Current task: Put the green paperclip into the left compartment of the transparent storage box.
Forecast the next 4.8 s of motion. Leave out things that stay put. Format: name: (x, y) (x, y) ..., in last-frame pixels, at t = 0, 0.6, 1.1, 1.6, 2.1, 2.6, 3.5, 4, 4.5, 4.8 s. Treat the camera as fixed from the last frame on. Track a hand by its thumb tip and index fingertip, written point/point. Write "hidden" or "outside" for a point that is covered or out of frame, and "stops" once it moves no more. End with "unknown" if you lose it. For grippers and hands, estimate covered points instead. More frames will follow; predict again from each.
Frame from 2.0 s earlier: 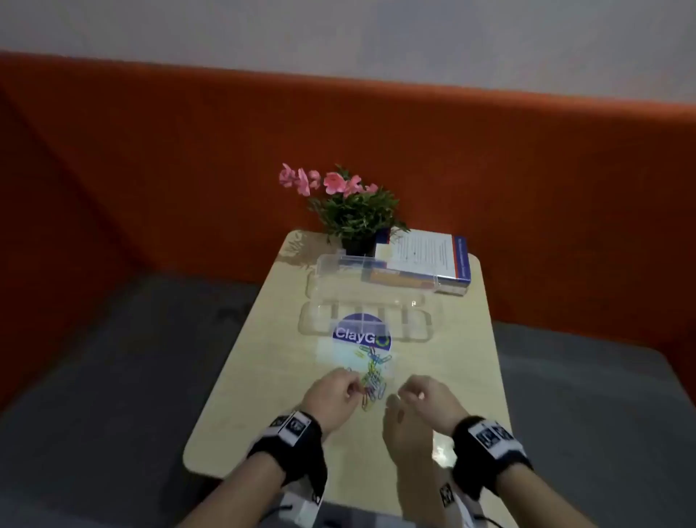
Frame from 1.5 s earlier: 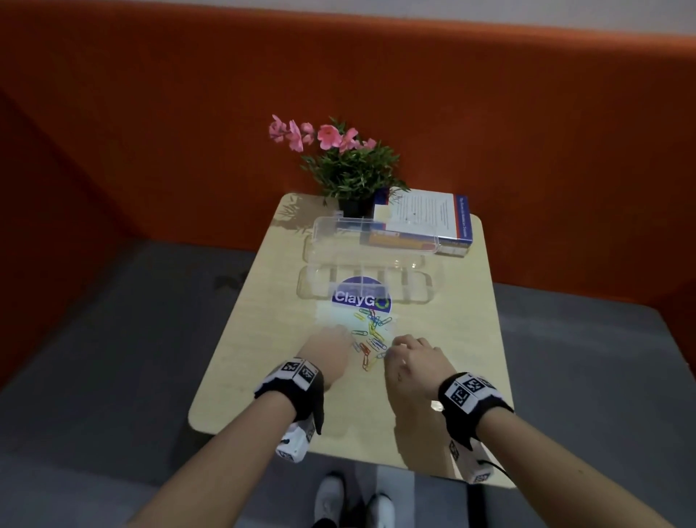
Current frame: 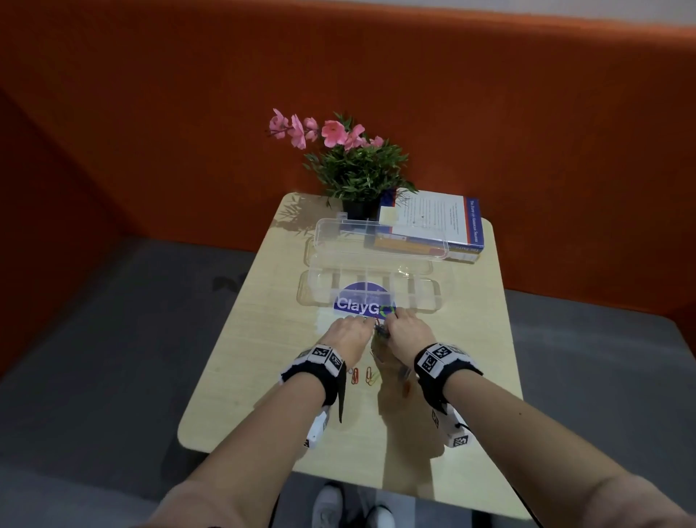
bunch of green paperclips: hidden hidden hidden hidden hidden (359, 319) (335, 327) (332, 333) (330, 319) (328, 310)
left hand: (354, 335)/(367, 323) (337, 329)/(336, 345) (347, 344)/(343, 339) (340, 325)/(335, 330) (349, 341)/(346, 330) (362, 317)/(356, 325) (333, 320)/(337, 333) (329, 320)/(334, 335) (328, 328)/(330, 337) (330, 333)/(333, 343)
right hand: (394, 328)/(389, 318) (397, 321)/(393, 324) (387, 334)/(386, 328) (393, 329)/(397, 335) (395, 333)/(402, 335) (395, 328)/(397, 335) (372, 315)/(362, 310) (375, 312)/(371, 311) (390, 316)/(387, 314) (379, 325)/(381, 327)

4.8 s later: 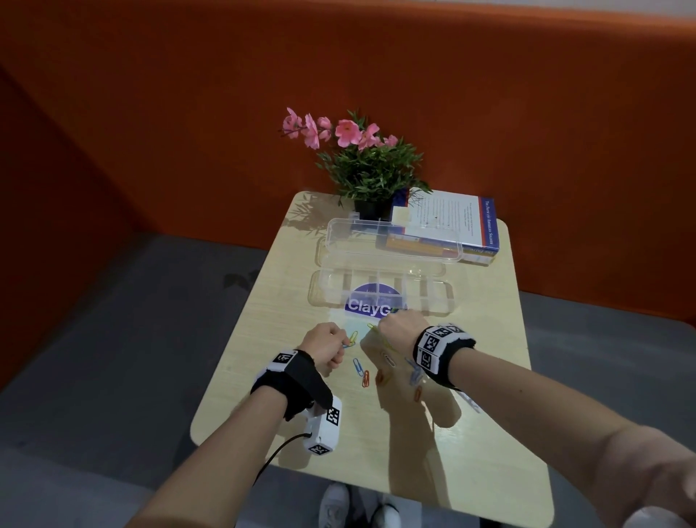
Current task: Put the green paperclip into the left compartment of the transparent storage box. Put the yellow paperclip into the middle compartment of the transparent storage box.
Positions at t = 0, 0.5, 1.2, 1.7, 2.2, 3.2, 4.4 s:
bunch of green paperclips: (340, 313) (338, 298) (335, 282) stops
bunch of green paperclips: hidden (404, 323) (371, 286) (343, 269) (342, 282) stops
left hand: (341, 335)/(344, 345) (334, 290)/(342, 294) (315, 249)/(320, 255) (269, 292)/(283, 300) (337, 342)/(341, 343) (349, 362)/(350, 362) (314, 353)/(319, 355)
right hand: (390, 328)/(392, 330) (400, 316)/(406, 324) (369, 276)/(375, 276) (340, 257)/(333, 262) (407, 305)/(397, 306) (395, 344)/(395, 344) (348, 336)/(349, 336)

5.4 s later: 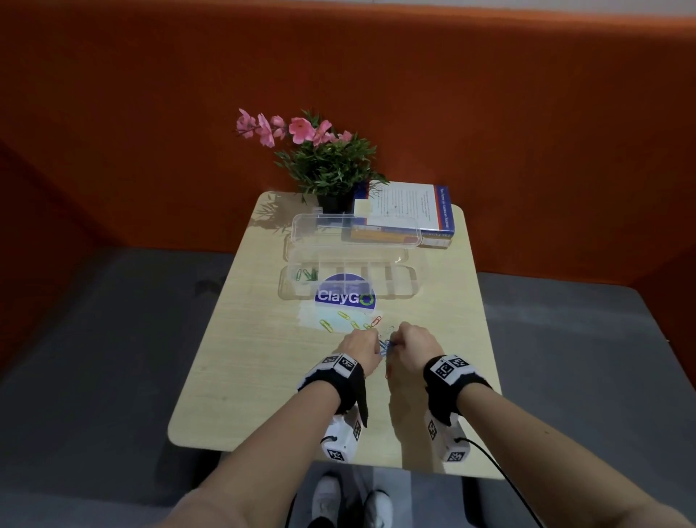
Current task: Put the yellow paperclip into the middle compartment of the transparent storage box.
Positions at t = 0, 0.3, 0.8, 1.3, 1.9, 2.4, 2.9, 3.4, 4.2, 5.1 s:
bunch of blue paperclips: (381, 347) (379, 344) hidden hidden hidden hidden (330, 275) stops
bunch of blue paperclips: hidden (391, 345) (396, 338) (383, 342) (387, 312) (390, 288) (348, 268) (335, 276) stops
bunch of yellow paperclips: (350, 320) (350, 320) (350, 320) (350, 320) (350, 320) (350, 320) (350, 320) (350, 320) hidden (377, 314)
left hand: (377, 353)/(375, 351) (376, 351)/(371, 350) (344, 326)/(339, 340) (337, 321)/(333, 330) (323, 262)/(327, 271) (332, 252)/(331, 256) (296, 281)/(308, 280) (348, 337)/(358, 337) (344, 321)/(354, 323) (336, 314)/(343, 312)
right hand: (399, 343)/(395, 338) (399, 334)/(403, 339) (391, 322)/(396, 331) (387, 328)/(386, 337) (381, 330)/(385, 341) (379, 282)/(379, 279) (344, 249)/(341, 251) (387, 321)/(386, 318) (373, 326)/(375, 322) (388, 323)/(380, 313)

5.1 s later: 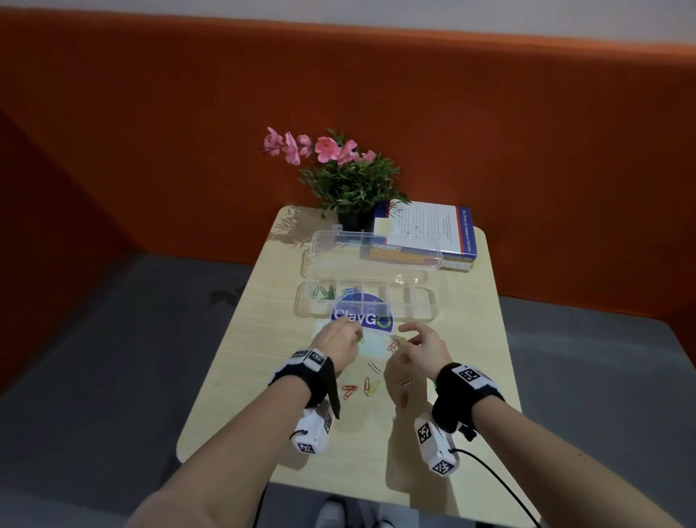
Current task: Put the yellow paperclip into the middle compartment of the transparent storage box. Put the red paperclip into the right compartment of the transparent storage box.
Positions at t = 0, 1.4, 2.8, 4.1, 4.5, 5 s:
bunch of yellow paperclips: (398, 341) (420, 361) (444, 357) (374, 296) stops
left hand: (352, 336)/(359, 334) (339, 343)/(334, 347) (368, 284)/(381, 289) (361, 351)/(371, 350) (366, 367)/(377, 362) (366, 355)/(374, 350)
right hand: (405, 348)/(398, 337) (408, 344)/(411, 354) (440, 344)/(439, 345) (412, 324)/(398, 327) (416, 363)/(395, 362) (415, 358)/(414, 354)

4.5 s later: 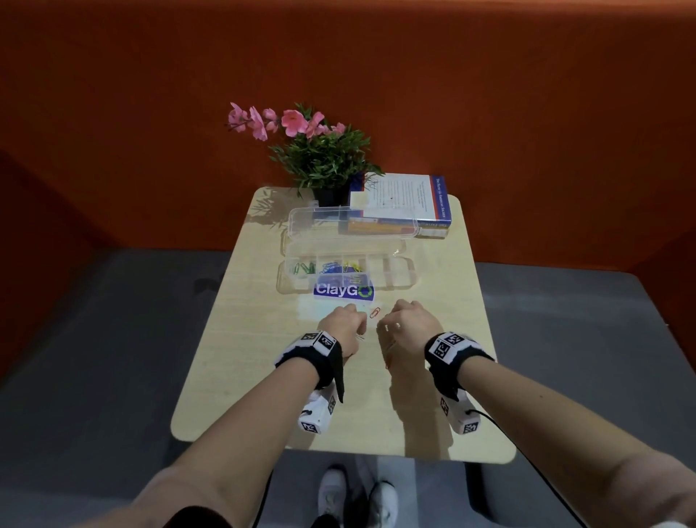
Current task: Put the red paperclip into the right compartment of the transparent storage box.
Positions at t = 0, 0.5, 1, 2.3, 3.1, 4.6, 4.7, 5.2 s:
bunch of red paperclips: (335, 357) (335, 357) (335, 357) (335, 357) hidden (340, 352) (341, 352) (351, 351)
bunch of red paperclips: (375, 312) (375, 312) (375, 312) (375, 312) (375, 312) (372, 317) (371, 318) (397, 330)
bunch of white paperclips: hidden hidden (407, 326) hidden (393, 329) hidden hidden hidden
left hand: (350, 335)/(361, 329) (349, 323)/(357, 318) (388, 335)/(384, 335) (316, 306)/(324, 303) (364, 274)/(366, 268) (335, 349)/(338, 347) (335, 346)/(339, 346) (345, 334)/(345, 339)
right hand: (397, 326)/(378, 328) (396, 322)/(395, 319) (414, 320)/(417, 320) (365, 331)/(368, 327) (392, 328)/(393, 329) (375, 320)/(378, 325) (375, 322)/(378, 327) (401, 327)/(396, 333)

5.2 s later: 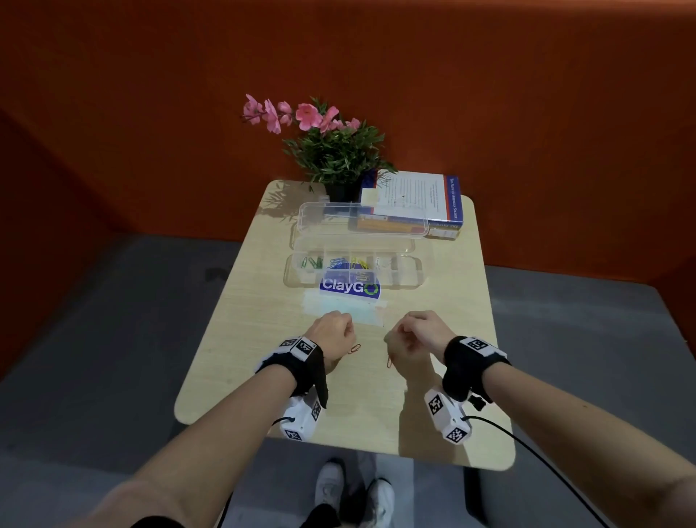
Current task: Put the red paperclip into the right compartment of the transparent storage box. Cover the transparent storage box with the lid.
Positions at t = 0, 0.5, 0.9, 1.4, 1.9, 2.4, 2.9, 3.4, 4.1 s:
transparent storage box lid: (361, 224) (361, 224) (361, 224) (361, 224) (361, 224) (361, 224) (363, 222) (372, 227) (364, 268)
bunch of red paperclips: (353, 347) hidden hidden hidden (412, 259) (411, 262) (411, 262) (411, 262) hidden
bunch of red paperclips: (400, 330) (387, 349) (402, 310) (419, 264) (418, 264) (416, 264) (416, 264) (416, 264) hidden
left hand: (348, 331)/(348, 335) (362, 347)/(350, 344) (358, 346)/(353, 343) (369, 311)/(365, 325) (407, 246)/(412, 253) (406, 233)/(410, 235) (305, 227)/(300, 233) (291, 198)/(312, 220) (333, 281)/(333, 231)
right hand: (404, 327)/(399, 332) (393, 361)/(391, 359) (394, 342)/(398, 350) (430, 258)/(422, 252) (454, 265)/(445, 259) (453, 252)/(444, 248) (429, 201)/(424, 220) (445, 212)/(428, 219) (396, 281)/(401, 246)

